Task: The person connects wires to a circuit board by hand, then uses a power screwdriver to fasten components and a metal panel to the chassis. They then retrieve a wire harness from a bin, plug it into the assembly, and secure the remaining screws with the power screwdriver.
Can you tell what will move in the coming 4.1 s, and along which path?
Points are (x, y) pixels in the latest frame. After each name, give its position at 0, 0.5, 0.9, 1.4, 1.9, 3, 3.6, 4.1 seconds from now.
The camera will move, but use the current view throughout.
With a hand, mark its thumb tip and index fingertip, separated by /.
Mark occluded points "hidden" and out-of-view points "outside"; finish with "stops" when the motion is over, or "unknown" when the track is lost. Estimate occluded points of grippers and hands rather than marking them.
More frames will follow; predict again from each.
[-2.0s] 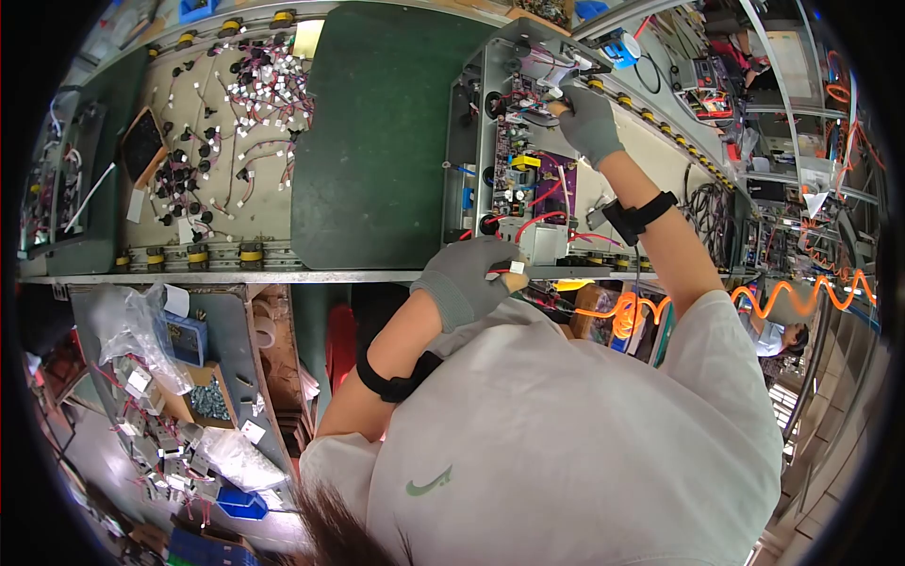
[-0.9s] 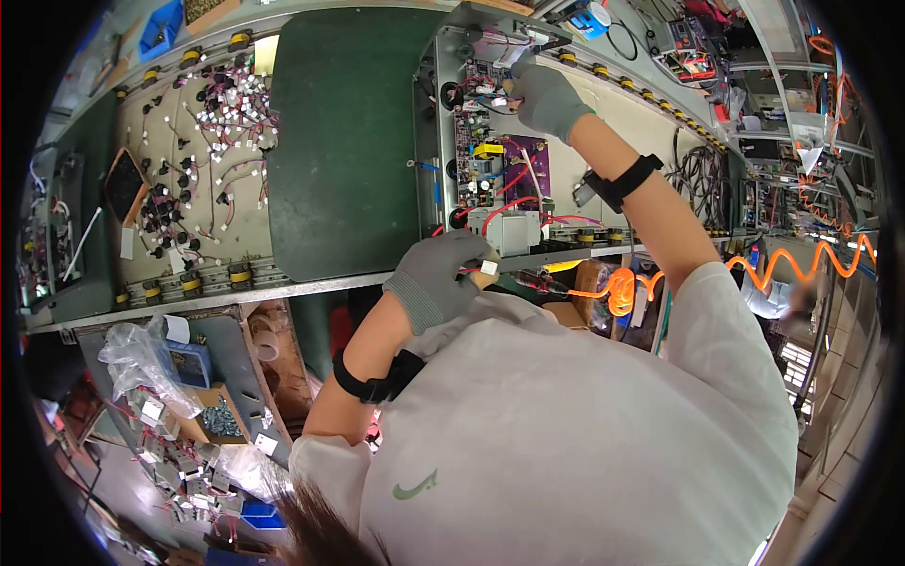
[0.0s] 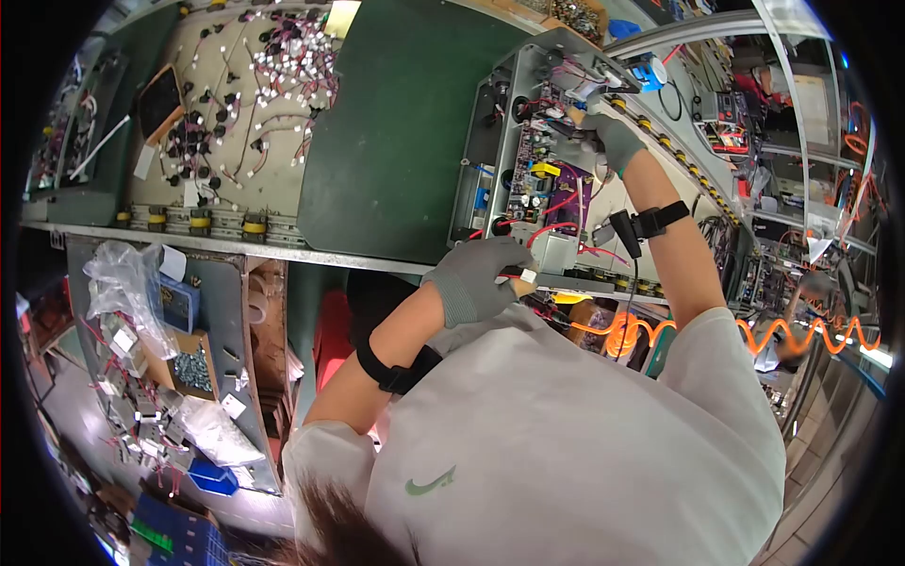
red and black wire with white connectors: (520, 276) (522, 277) (475, 215) (514, 228) (514, 220) (536, 252) stops
twisted red and blue wire harness: hidden hidden hidden (544, 241) (566, 188) (557, 131) stops
left hand: (523, 285)/(525, 265) (513, 289)/(525, 271) (501, 219)/(509, 207) (544, 237)/(537, 218) (535, 229)/(536, 224) (530, 260)/(545, 249) stops
right hand: (577, 116)/(579, 131) (581, 119)/(584, 134) (581, 193)/(582, 166) (569, 260)/(570, 235) (580, 190)/(569, 179) (571, 130)/(565, 128) (563, 129)/(559, 125) (570, 115)/(576, 101)

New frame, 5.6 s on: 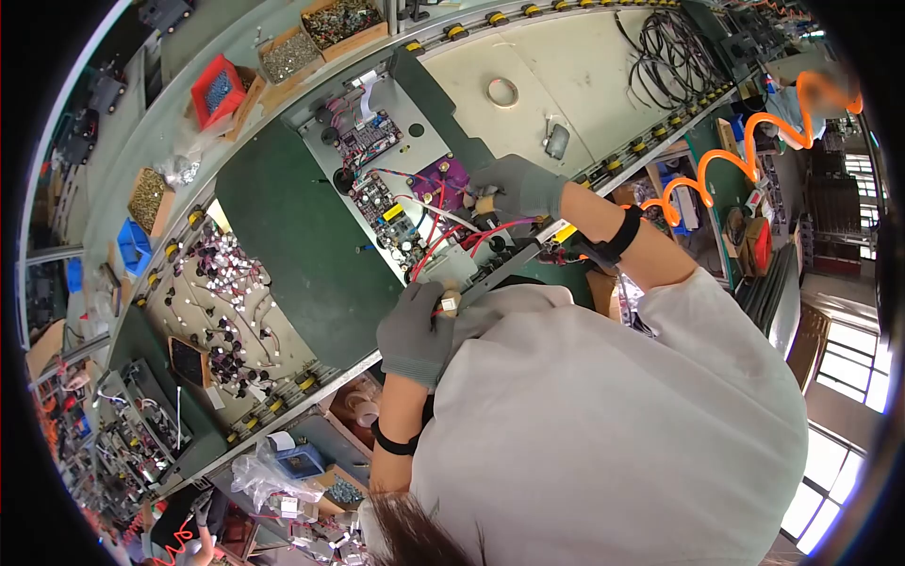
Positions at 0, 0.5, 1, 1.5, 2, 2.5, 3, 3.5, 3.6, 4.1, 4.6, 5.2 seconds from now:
red and black wire with white connectors: (445, 304) (445, 297) (454, 302) (450, 312) (452, 308) (458, 311) (455, 310) (420, 299) (425, 291) (430, 300) (447, 223) (456, 232)
left hand: (443, 309)/(442, 288) (444, 301)/(446, 279) (454, 306)/(451, 284) (455, 316)/(447, 293) (453, 314)/(445, 294) (453, 318)/(448, 297) (451, 313)/(446, 296) (436, 312)/(415, 268) (452, 307)/(415, 265) (421, 302)/(419, 290) (475, 314)/(415, 258) (451, 308)/(429, 264)
right hand: (484, 206)/(473, 190) (491, 201)/(475, 191) (486, 189)/(477, 177) (487, 201)/(478, 195) (492, 197)/(468, 191) (491, 202)/(472, 196) (490, 207)/(474, 197) (432, 312)/(405, 288) (433, 305)/(406, 281) (452, 306)/(444, 291) (459, 221)/(470, 218) (461, 227)/(476, 218)

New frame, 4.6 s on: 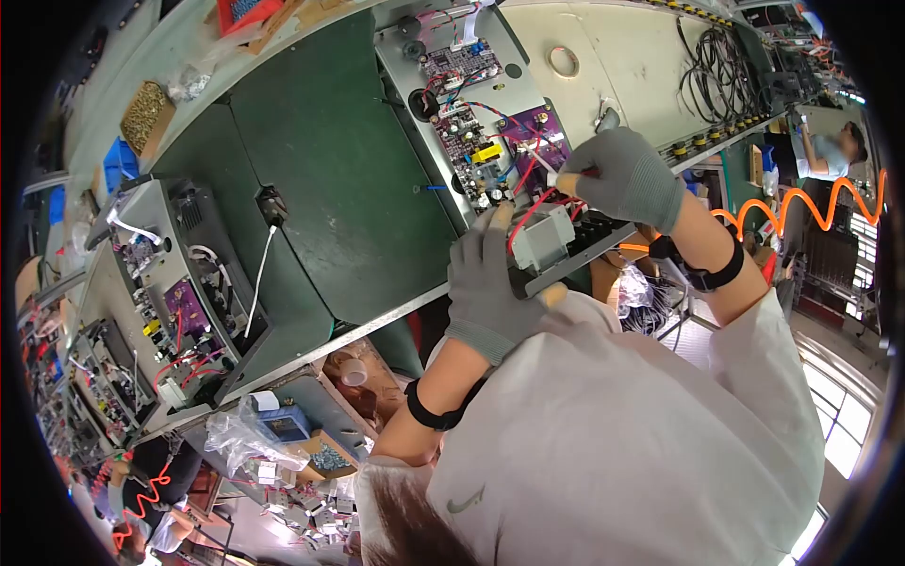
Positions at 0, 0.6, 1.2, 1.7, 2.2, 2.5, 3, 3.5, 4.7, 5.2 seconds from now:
red and black wire with white connectors: (552, 180) (539, 192) (539, 200) (537, 200) (538, 200) (535, 199) (517, 192) stops
left hand: (560, 286)/(507, 211) (532, 276)/(522, 221) (541, 277)/(524, 221) (540, 266)/(527, 222) (534, 259)/(525, 216) (538, 260)/(530, 217) (540, 275)/(525, 218) (535, 283)/(522, 221) (543, 278)/(523, 220) (536, 289)/(517, 218)
right hand: (571, 181)/(575, 180) (550, 188)/(565, 182) (550, 197)/(566, 195) (550, 198)/(559, 198) (561, 184)/(566, 171) (546, 185)/(549, 170) (537, 189)/(517, 180) (534, 197)/(535, 183) (528, 191)/(529, 181) (532, 201)/(535, 182)

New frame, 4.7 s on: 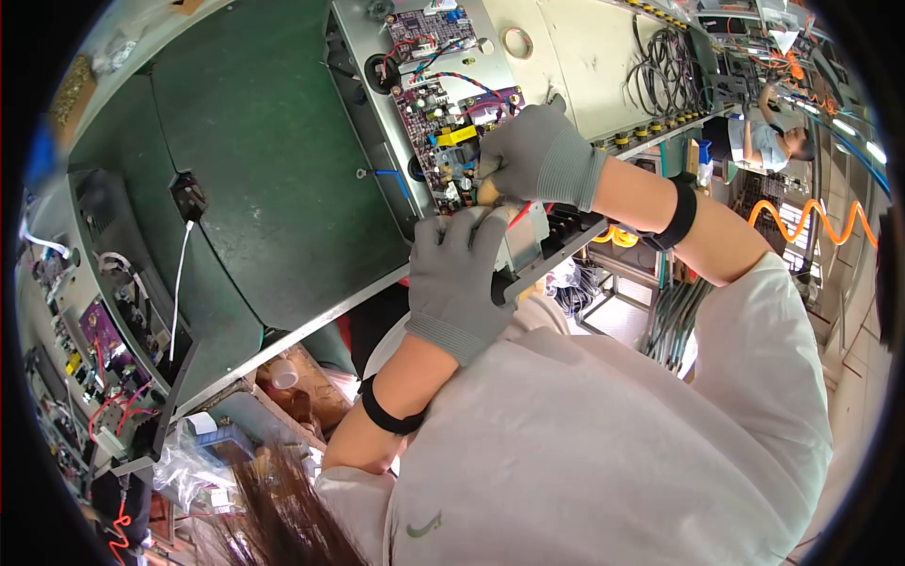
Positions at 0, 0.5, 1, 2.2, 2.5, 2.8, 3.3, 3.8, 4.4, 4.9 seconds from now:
grey metal chassis with circuit boards: (455, 127) (455, 127) (455, 127) (454, 113) (530, 109) (435, 136) (440, 118) (419, 126) stops
left hand: (515, 280)/(497, 217) (504, 291)/(490, 214) (372, 163)/(350, 133) (332, 70)/(343, 75) (395, 88)/(394, 89) (404, 58)/(376, 77) (323, 65)/(284, 55) (310, 172)/(244, 147) (387, 152)/(353, 152) (378, 117)/(358, 96)
right hand: (496, 181)/(496, 170) (503, 193)/(506, 172) (595, 282)/(602, 264) (521, 316)/(517, 286) (638, 216)/(624, 211) (587, 97)/(568, 100) (538, 157)/(561, 123) (529, 186)/(559, 139) (533, 188)/(562, 138) (528, 186)/(553, 141)

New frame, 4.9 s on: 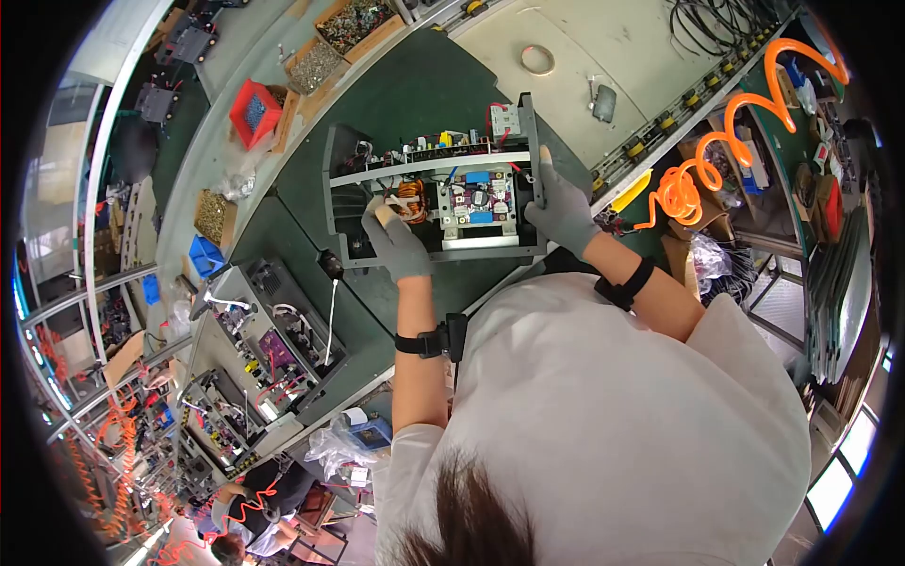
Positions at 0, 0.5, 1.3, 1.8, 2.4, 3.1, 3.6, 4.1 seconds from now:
grey metal chassis with circuit boards: (437, 187) (441, 189) (439, 187) (440, 187) (434, 191) (420, 196) (489, 133) (582, 77)
dark green work pallet: (421, 177) (421, 177) (421, 177) (421, 177) (421, 177) (421, 177) (469, 149) (536, 113)
left hand: (389, 205)/(377, 195) (434, 187)/(415, 180) (443, 192)/(434, 186) (440, 193)/(433, 181) (439, 193)/(428, 182) (351, 257)/(336, 246) (439, 194)/(410, 173) (398, 261)/(391, 255)
right hand: (534, 204)/(547, 154) (533, 207)/(544, 163) (532, 204)/(548, 150) (533, 205)/(543, 161) (531, 205)/(542, 163) (534, 205)/(548, 163) (626, 131)/(630, 107) (681, 102)/(693, 99)

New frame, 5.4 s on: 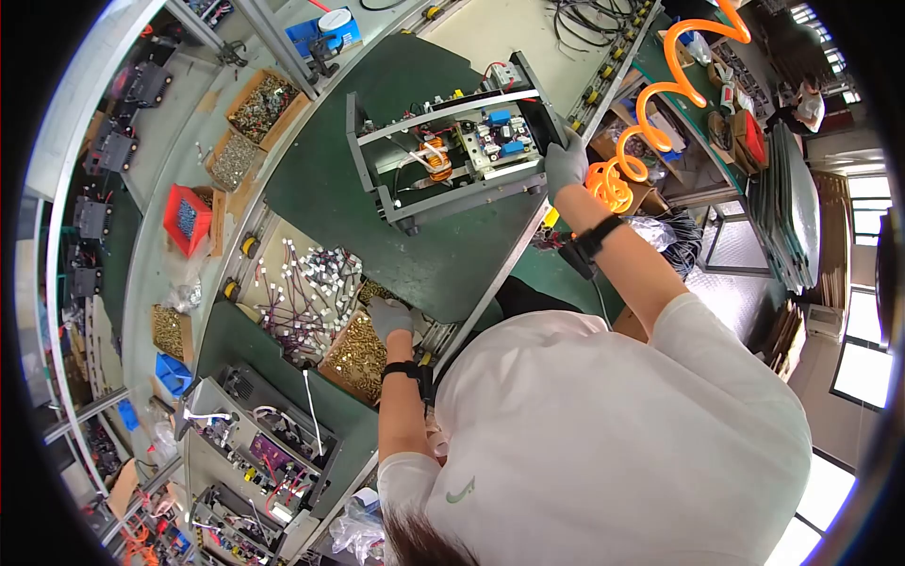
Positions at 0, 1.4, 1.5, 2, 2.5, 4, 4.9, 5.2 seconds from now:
red pneumatic screwdriver: (552, 239) (636, 167) (652, 155) (582, 106) (547, 87) (543, 65) stops
small brass screws: hidden (450, 263) (468, 253) (476, 224) (476, 203) hidden hidden hidden
left hand: (393, 302)/(378, 300) (449, 262)/(456, 259) (467, 257)/(467, 247) (471, 218)/(482, 217) (464, 203)/(479, 206) (432, 176)/(418, 170) (450, 178)/(464, 167) (440, 167)/(436, 150)
right hand: (552, 146)/(564, 131) (647, 172)/(625, 133) (703, 131)/(645, 102) (578, 79)/(566, 61) (548, 65)/(535, 45) (532, 55)/(522, 42) stops

